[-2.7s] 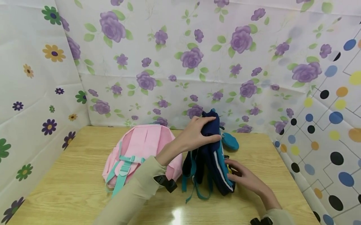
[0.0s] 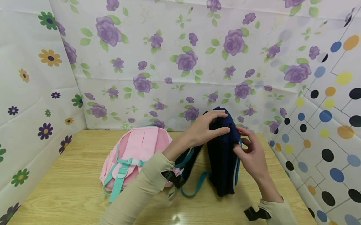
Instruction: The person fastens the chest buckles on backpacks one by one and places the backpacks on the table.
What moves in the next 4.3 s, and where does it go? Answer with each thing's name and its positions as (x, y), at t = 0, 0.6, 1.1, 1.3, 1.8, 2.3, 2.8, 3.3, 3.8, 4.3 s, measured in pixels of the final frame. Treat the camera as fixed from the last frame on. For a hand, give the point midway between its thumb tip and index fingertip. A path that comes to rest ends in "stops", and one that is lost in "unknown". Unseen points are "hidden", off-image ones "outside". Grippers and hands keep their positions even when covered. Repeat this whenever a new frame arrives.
blue dinosaur backpack: (223, 153) (234, 152) (240, 152) (242, 153) (245, 155) (238, 159) (230, 161) (220, 163) (216, 163) (216, 164)
left hand: (225, 122) (210, 129) (198, 147) (200, 153) (206, 163) (205, 164) (201, 160) (196, 159) (193, 158) (193, 156)
right hand: (232, 135) (258, 134) (272, 135) (274, 138) (279, 145) (270, 152) (259, 162) (249, 177) (246, 186) (251, 179)

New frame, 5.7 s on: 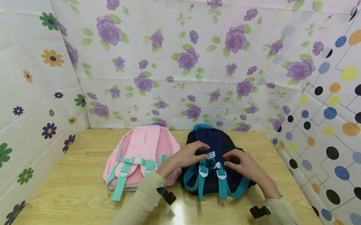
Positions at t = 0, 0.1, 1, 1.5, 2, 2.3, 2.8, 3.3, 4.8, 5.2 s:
left hand: (206, 151) (207, 151) (210, 155) (210, 156) (209, 157) (209, 157) (209, 156) (207, 156) (211, 160) (211, 159)
right hand: (220, 159) (219, 159) (213, 164) (214, 163) (212, 163) (213, 160) (216, 156) (216, 153) (215, 159) (216, 159)

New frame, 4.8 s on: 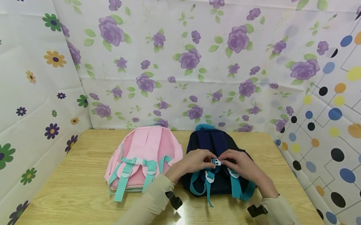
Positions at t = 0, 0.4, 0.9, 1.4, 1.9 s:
left hand: (213, 161) (213, 160) (214, 161) (215, 161) (201, 153)

